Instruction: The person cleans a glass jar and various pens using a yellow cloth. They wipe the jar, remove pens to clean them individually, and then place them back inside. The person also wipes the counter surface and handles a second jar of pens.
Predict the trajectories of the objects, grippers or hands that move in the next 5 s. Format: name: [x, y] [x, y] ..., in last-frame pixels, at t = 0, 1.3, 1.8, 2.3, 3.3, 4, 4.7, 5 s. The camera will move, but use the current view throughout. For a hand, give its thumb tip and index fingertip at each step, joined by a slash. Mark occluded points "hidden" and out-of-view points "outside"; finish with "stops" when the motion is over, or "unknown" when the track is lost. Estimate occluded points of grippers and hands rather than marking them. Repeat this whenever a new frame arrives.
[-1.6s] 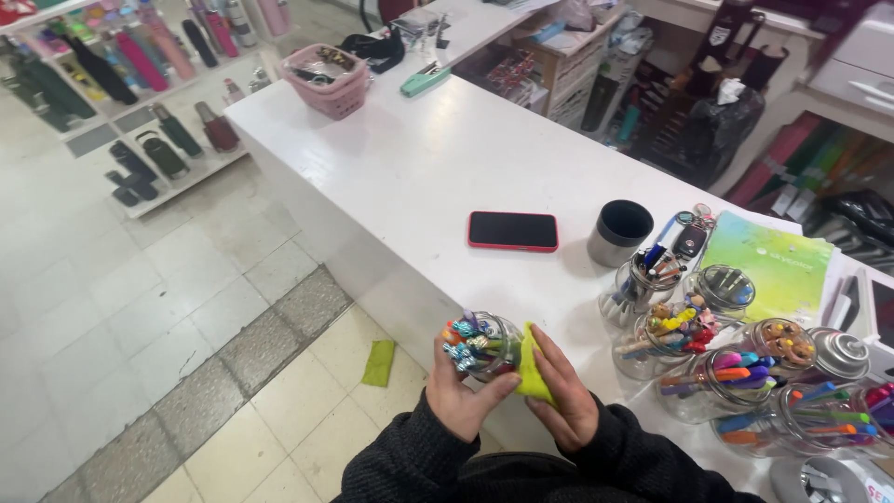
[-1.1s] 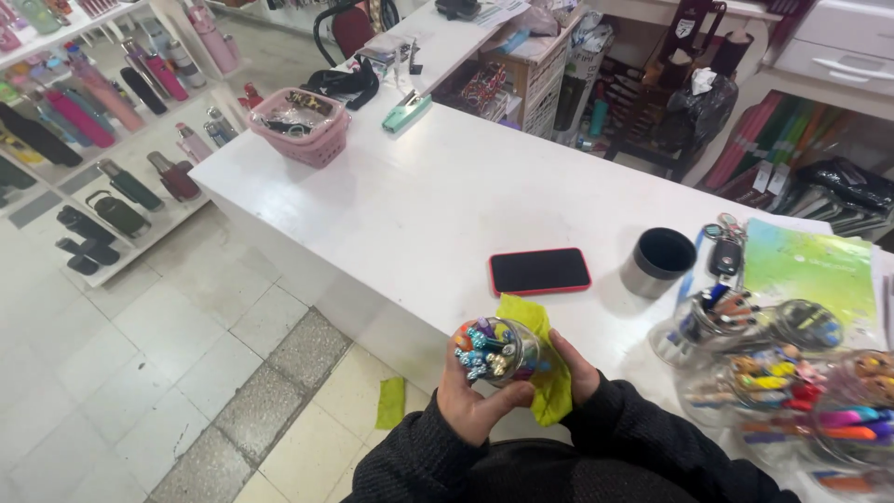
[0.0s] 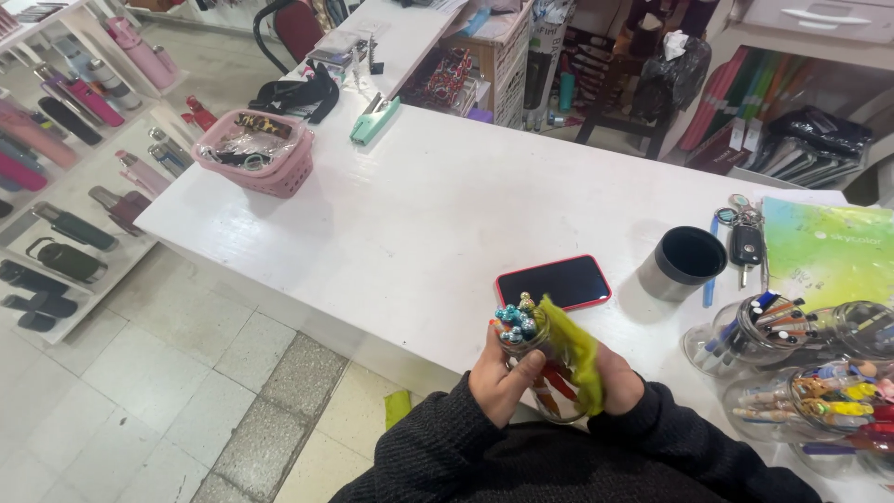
clear glass jar: [542, 369] [525, 359] [518, 369] [498, 371] [559, 360] [656, 390] [647, 387] [645, 369]
yellow cloth: [574, 352] [567, 362] [559, 365] [556, 336] [616, 373] [729, 413] [721, 410] [711, 397]
bunch of colorful pens: [531, 347] [508, 351] [503, 356] [477, 360] [532, 340] [567, 312] [611, 309] [611, 296]
blue pen: hidden hidden hidden hidden hidden [645, 388] [641, 388] [637, 366]
left hand: [540, 353]/[533, 317] [513, 362]/[511, 315] [535, 379]/[514, 326] [498, 370]/[478, 326] [516, 314]/[517, 297] [555, 254]/[560, 256] [602, 273]/[580, 254] [602, 325]/[606, 302]
right hand: [594, 346]/[560, 335] [574, 334]/[531, 343] [557, 340]/[528, 343] [558, 348]/[559, 327] [593, 408]/[582, 344] [691, 441]/[687, 405] [679, 443]/[685, 387] [664, 424]/[700, 365]

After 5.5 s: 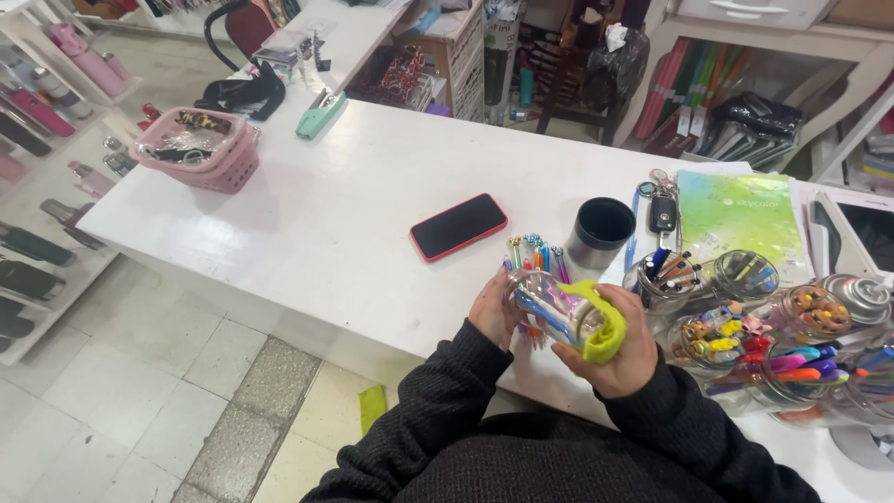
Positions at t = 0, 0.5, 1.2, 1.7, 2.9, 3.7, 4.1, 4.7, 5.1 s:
clear glass jar: [556, 310] [565, 340] [563, 318] [502, 339] outside outside outside outside outside
yellow cloth: [598, 323] [609, 367] [603, 358] [527, 388] outside outside outside outside outside
blue pen: [545, 313] [514, 282] stops
left hand: [503, 268]/[515, 269] [508, 254]/[511, 238] [504, 282]/[494, 292] [478, 333]/[506, 316] outside outside outside outside outside
right hand: [551, 347]/[600, 287] [572, 391]/[616, 330] [566, 375]/[620, 323] [516, 431]/[514, 354] outside outside outside outside outside

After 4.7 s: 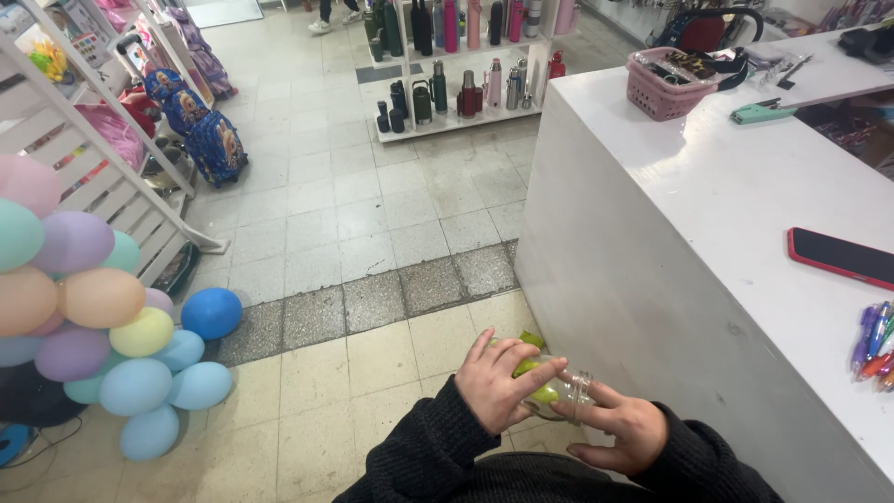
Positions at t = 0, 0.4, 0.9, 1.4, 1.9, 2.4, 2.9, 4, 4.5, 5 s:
clear glass jar: [552, 387] [571, 391] [584, 364] [620, 353] [740, 297] [815, 257] [849, 232] [857, 228] [885, 235] outside
yellow cloth: [534, 377] [544, 370] [564, 366] [596, 358] [716, 313] outside [852, 270] [844, 355] [873, 368] [880, 366]
left hand: [538, 402]/[563, 357] [544, 401]/[585, 363] [570, 381]/[598, 345] [605, 368]/[630, 338] [711, 315]/[766, 300] [821, 280]/[782, 242] [834, 257]/[847, 241] [838, 274]/[860, 237] [877, 288]/[888, 233] [874, 264]/[885, 252]
right hand: [579, 453]/[557, 409] [577, 455]/[559, 399] [589, 457]/[577, 390] [615, 435]/[609, 393] [785, 378]/[742, 338] outside [827, 291]/outside [826, 364]/[848, 355] [868, 364]/outside [871, 362]/outside

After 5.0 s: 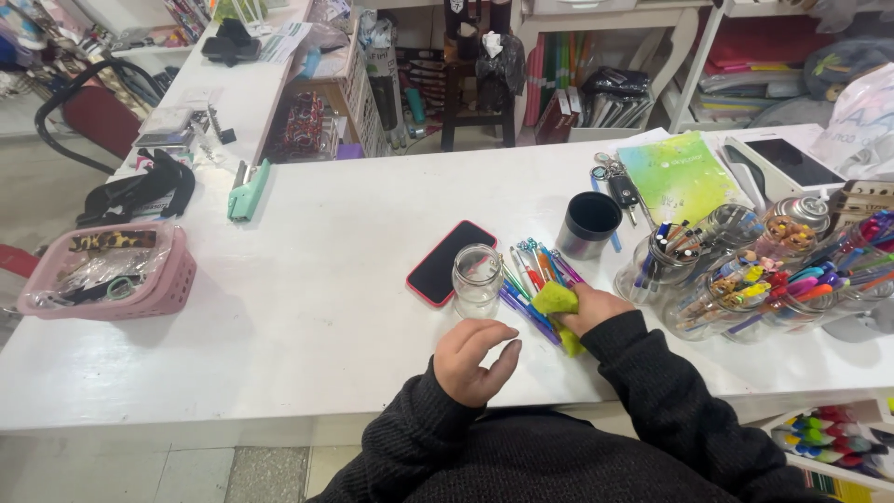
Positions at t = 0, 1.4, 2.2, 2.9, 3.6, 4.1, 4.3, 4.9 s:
yellow cloth: [557, 307] [544, 325] [565, 375] [571, 374] [564, 395] [566, 396] [563, 391] [560, 364]
orange pen: [548, 271] [504, 319] [475, 297] [474, 294] [474, 301] [477, 301] [475, 299] [472, 267]
left hand: [523, 341]/[518, 331] [485, 306]/[458, 268] [429, 280]/[406, 256] [422, 281]/[390, 256] [428, 288]/[394, 261] [432, 287]/[399, 260] [430, 287]/[395, 260] [475, 269]/[462, 244]
right hand: [556, 316]/[572, 301] [561, 344]/[546, 335] [565, 408]/[546, 333] [558, 326]/[556, 315] [550, 341]/[538, 331] [553, 342]/[542, 334] [553, 338]/[541, 328] [560, 329]/[553, 319]

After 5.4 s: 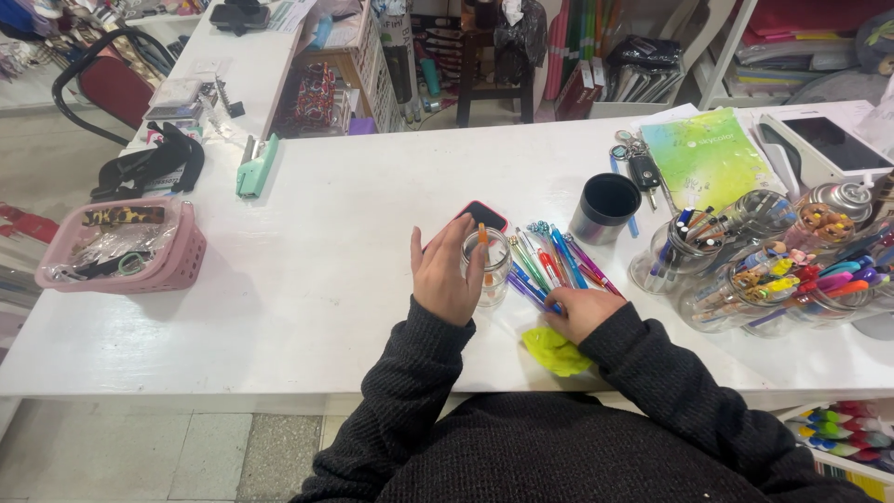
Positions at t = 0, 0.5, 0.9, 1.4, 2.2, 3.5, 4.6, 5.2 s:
yellow cloth: [556, 351] [564, 365] [585, 314] [561, 295] [541, 308] [550, 315] [571, 313] [580, 304]
purple pen: [528, 292] [534, 284] [515, 309] [507, 287] [494, 254] stops
red pen: [548, 268] [548, 268] [548, 268] [548, 268] [548, 268] [548, 268] [548, 268] [539, 308]
left hand: [481, 242]/[467, 214] [504, 278]/[504, 262] [520, 290]/[519, 263] [561, 329]/[552, 325] [482, 255]/[481, 240] [466, 248]/[467, 242] [490, 261]/[488, 245] [538, 299]/[526, 245]
right hand: [551, 318]/[553, 307] [559, 314]/[568, 305] [595, 293]/[583, 264] [566, 273]/[562, 276] [551, 302]/[543, 276] [551, 310]/[559, 294] [567, 315]/[581, 289] [583, 294]/[575, 264]

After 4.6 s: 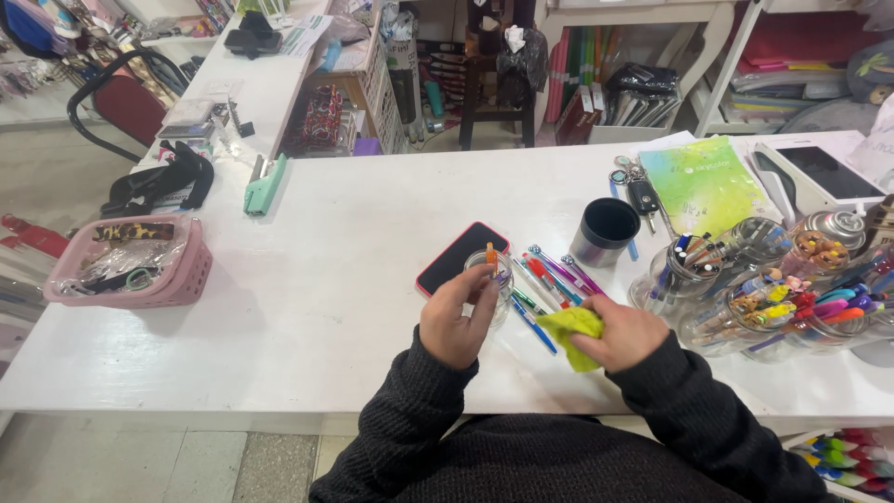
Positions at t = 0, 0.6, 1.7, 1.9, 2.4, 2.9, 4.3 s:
yellow cloth: [574, 334] [584, 326] [558, 332] [580, 318] [597, 323] [585, 326] [588, 318]
red pen: [546, 278] [543, 329] [477, 260] [485, 258] [479, 264] [472, 271] [485, 290]
left hand: [495, 282]/[494, 266] [542, 320]/[531, 267] [474, 265]/[470, 238] [486, 263]/[483, 237] [510, 264]/[501, 256] [496, 255]/[473, 227] [481, 248]/[473, 235]
right hand: [571, 336]/[584, 310] [587, 315]/[578, 286] [567, 340]/[559, 305] [589, 325]/[584, 291] [609, 323]/[608, 297] [599, 323]/[599, 301] [590, 318]/[606, 294]

